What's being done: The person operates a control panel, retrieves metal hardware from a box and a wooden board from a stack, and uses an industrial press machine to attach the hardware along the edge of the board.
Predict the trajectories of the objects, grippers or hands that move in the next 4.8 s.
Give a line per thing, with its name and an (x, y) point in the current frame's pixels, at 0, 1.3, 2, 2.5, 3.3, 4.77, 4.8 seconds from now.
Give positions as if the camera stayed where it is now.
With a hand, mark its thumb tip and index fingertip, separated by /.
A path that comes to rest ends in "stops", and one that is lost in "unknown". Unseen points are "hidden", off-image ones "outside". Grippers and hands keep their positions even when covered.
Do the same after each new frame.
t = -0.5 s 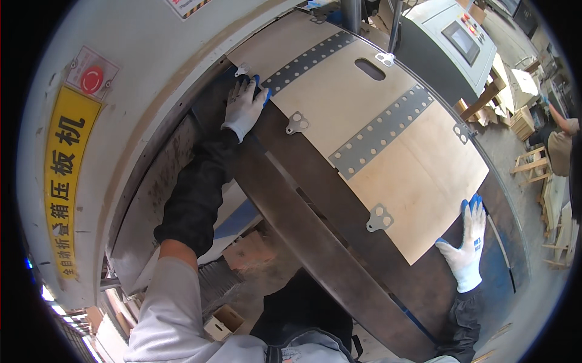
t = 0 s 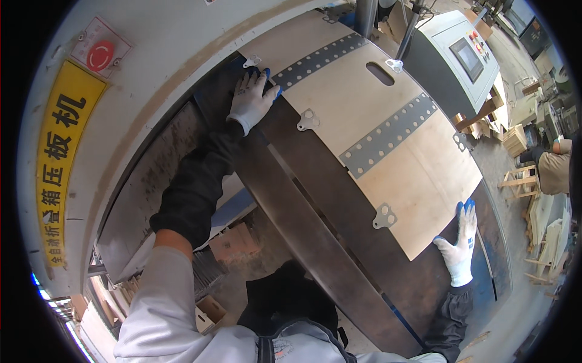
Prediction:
hinged plywood board with metal strips and tabs: (359, 113) (361, 101) stops
left hand: (277, 89)/(263, 71) (296, 166)/(285, 139) (300, 184)/(292, 154) (279, 102)/(265, 85) (234, 64)/(227, 58) (257, 146)/(251, 129) (258, 146)/(251, 129)
right hand: (437, 240)/(463, 203) (433, 237)/(462, 200) (428, 238)/(458, 202) (425, 247)/(460, 206) stops

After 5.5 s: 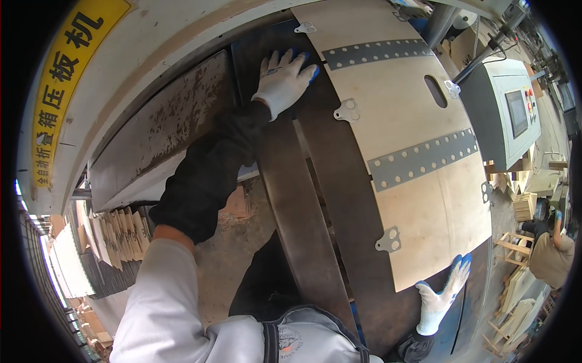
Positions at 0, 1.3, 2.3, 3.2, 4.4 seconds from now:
hinged plywood board with metal strips and tabs: (402, 109) hidden (403, 110) (409, 110) (395, 203)

